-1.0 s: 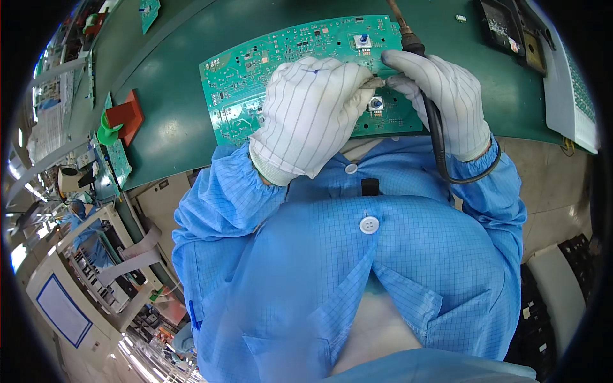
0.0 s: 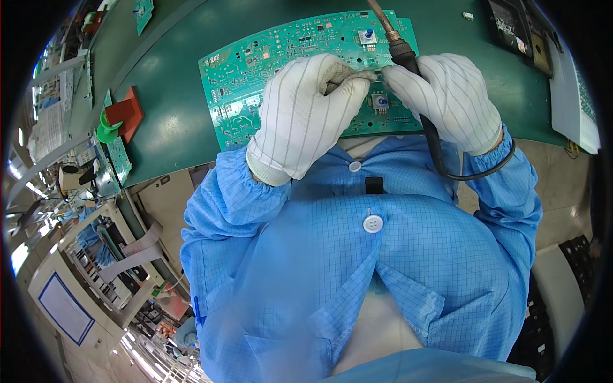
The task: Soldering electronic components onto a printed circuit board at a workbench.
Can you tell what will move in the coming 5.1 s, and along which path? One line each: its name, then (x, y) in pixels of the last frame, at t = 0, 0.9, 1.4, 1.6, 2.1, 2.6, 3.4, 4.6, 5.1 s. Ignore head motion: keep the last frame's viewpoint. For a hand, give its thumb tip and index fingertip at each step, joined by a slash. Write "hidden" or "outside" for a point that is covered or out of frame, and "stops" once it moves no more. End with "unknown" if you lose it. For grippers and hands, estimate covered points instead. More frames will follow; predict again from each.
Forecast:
soldering iron with black handle: (404, 57) (469, 60) (452, 63) (448, 62) (449, 61) (448, 66) (446, 73) (444, 69) (441, 70)
thin solder wire: (377, 72) (356, 50) (349, 46) (348, 43) (355, 42) (360, 42) (366, 45) (368, 42) hidden
left hand: (361, 85)/(347, 83) (342, 57)/(320, 61) (329, 51)/(314, 49) (326, 46)/(317, 41) (333, 45)/(327, 36) (341, 48)/(338, 36) (344, 55)/(346, 39) (356, 52)/(350, 41) (357, 55)/(354, 27)
right hand: (409, 91)/(389, 69) (475, 78)/(472, 61) (456, 82)/(456, 72) (452, 83)/(450, 69) (453, 82)/(451, 68) (455, 88)/(453, 75) (448, 96)/(443, 77) (446, 92)/(437, 74) (445, 91)/(436, 74)

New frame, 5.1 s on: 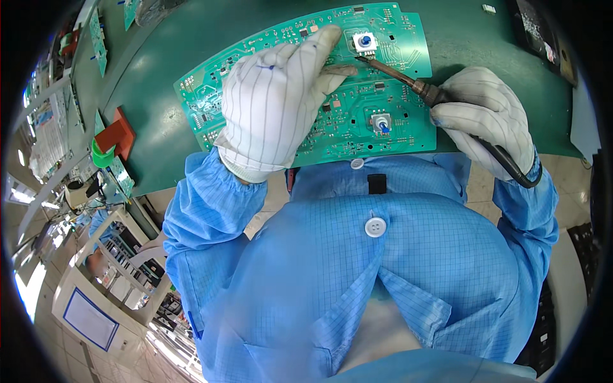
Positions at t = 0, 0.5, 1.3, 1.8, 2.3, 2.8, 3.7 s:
soldering iron with black handle: (443, 100) (444, 100) (449, 97) (559, 72) (456, 66) (444, 82) (393, 74)
left hand: (338, 78)/(332, 42) (337, 76)/(328, 53) (338, 72)/(325, 52) (328, 114)/(328, 95) (330, 108)/(327, 92) (327, 104)/(325, 88) (318, 90)/(316, 71)
right hand: (445, 123)/(434, 111) (450, 121)/(437, 113) (454, 120)/(442, 110) (553, 93)/(559, 76) (471, 105)/(459, 78) (453, 110)/(444, 89) (404, 92)/(385, 74)

